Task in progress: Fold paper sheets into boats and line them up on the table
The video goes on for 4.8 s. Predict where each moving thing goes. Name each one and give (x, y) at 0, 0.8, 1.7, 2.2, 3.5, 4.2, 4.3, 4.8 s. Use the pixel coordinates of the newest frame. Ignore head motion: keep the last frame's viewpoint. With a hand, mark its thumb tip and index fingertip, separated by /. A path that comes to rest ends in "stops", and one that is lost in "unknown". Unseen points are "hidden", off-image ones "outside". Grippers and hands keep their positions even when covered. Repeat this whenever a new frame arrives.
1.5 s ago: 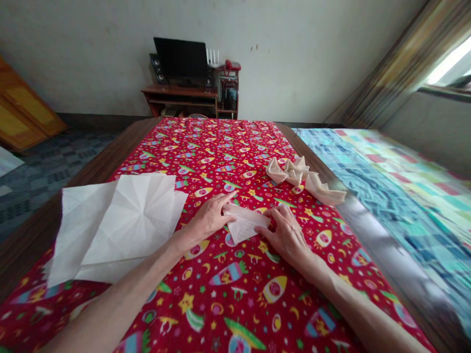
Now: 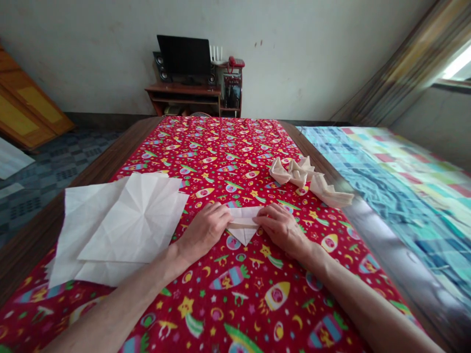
left hand: (230, 221)/(232, 224) (248, 249)/(253, 225) (218, 240)/(224, 225) (233, 221)/(230, 205) (227, 233)/(232, 233) (223, 224)/(216, 230) (223, 224)/(215, 231) (227, 230)/(245, 222)
right hand: (260, 222)/(253, 223) (258, 246)/(246, 228) (266, 235)/(258, 229) (257, 223)/(258, 203) (263, 233)/(257, 231) (262, 219)/(265, 226) stops

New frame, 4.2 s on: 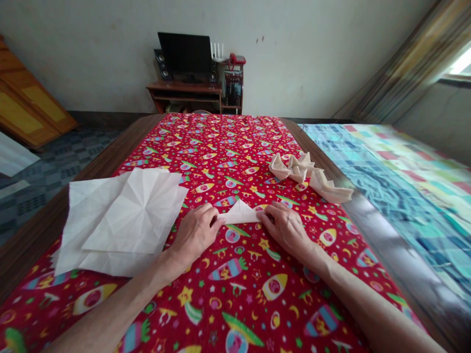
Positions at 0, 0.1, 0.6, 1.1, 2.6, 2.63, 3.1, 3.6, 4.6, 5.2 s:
small folded white paper: (241, 215) (240, 214) (242, 214) (239, 213) (237, 213) (236, 212) (231, 208) (226, 205) (234, 220) (235, 222)
left hand: (222, 218)/(215, 224) (222, 218)/(215, 224) (226, 224)/(244, 216) (251, 243)/(256, 217) (224, 223)/(231, 209) (224, 223)/(231, 210) (224, 215)/(222, 190) (232, 216)/(223, 189) (230, 211)/(233, 215) (223, 222)/(236, 211)
right hand: (260, 213)/(264, 220) (260, 213)/(264, 219) (259, 213)/(265, 221) (259, 222)/(251, 214) (245, 223)/(242, 221) (246, 223)/(243, 221) (240, 212)/(239, 213) (241, 213)/(236, 213) (244, 215)/(237, 214) (247, 220)/(241, 217)

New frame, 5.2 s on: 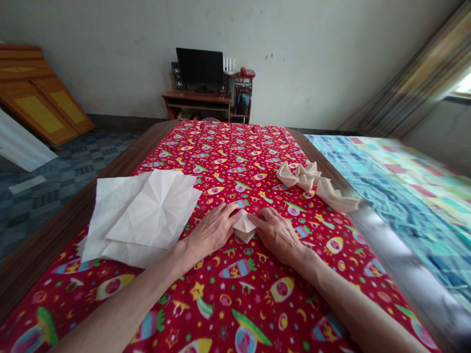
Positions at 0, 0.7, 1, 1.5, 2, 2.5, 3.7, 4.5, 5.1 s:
left hand: (233, 224)/(246, 214) (238, 239)/(242, 238) (238, 235)/(243, 228) (238, 234)/(244, 214) (235, 233)/(237, 232) (232, 222)/(229, 228) (243, 248)/(250, 224) (229, 241)/(237, 223) (236, 222)/(231, 227)
right hand: (256, 223)/(250, 220) (258, 231)/(248, 221) (256, 238)/(248, 232) (254, 239)/(248, 232) (252, 232)/(248, 232) (252, 222)/(256, 227) (251, 219)/(257, 226) (266, 243)/(250, 231) (262, 238)/(251, 232)

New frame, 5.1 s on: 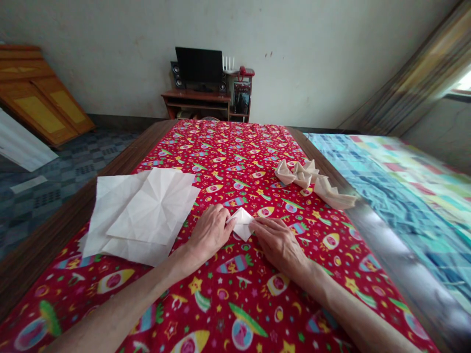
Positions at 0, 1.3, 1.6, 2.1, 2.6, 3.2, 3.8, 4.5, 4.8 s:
left hand: (234, 218)/(229, 224) (239, 229)/(245, 226) (240, 236)/(244, 236) (243, 237)/(243, 236) (237, 225)/(237, 228) (237, 221)/(230, 223) (239, 220)/(240, 212) (247, 242)/(254, 223) (241, 240)/(251, 224)
right hand: (259, 234)/(249, 228) (263, 230)/(256, 229) (261, 234)/(254, 233) (254, 242)/(250, 232) (257, 230)/(251, 233) (257, 223)/(261, 230) (256, 222)/(263, 229) (255, 229)/(252, 233) (257, 227)/(257, 234)

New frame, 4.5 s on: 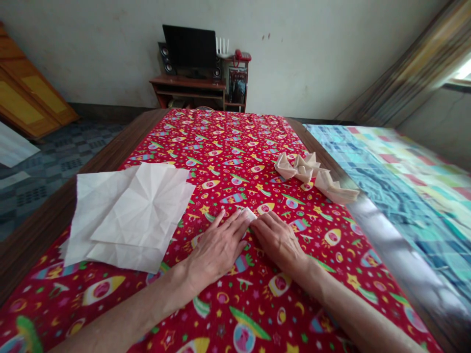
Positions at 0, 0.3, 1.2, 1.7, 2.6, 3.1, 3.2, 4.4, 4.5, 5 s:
left hand: (247, 241)/(254, 221) (240, 240)/(251, 222) (235, 222)/(242, 214) (236, 220)/(241, 214) (238, 219)/(242, 213) (243, 217)/(246, 211) (243, 217)/(248, 209) (231, 215)/(243, 200) (233, 217)/(244, 208) (236, 229)/(237, 232)
right hand: (254, 228)/(252, 231) (257, 225)/(257, 232) (250, 224)/(249, 220) (250, 221)/(249, 220) (253, 219)/(249, 219) (250, 222)/(248, 220) (251, 221)/(250, 220) (250, 218)/(246, 215) (252, 220)/(246, 217) (254, 226)/(248, 225)

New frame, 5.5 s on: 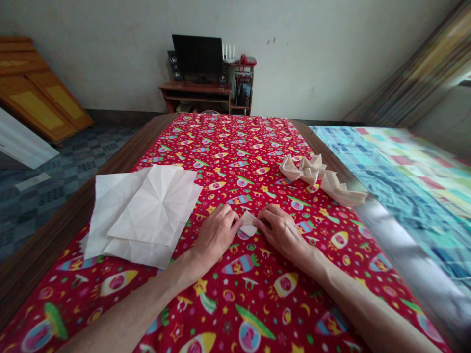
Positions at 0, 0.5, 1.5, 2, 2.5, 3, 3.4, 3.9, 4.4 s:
small folded white paper: (248, 224) (248, 223) (240, 205) (246, 218) stops
left hand: (241, 221)/(237, 225) (243, 222)/(235, 223) (232, 206)/(231, 210) (239, 221)/(240, 223) (238, 218)/(237, 223) (234, 214)/(230, 220) (243, 214)/(233, 216) (243, 213)/(233, 219) (237, 217)/(231, 210)

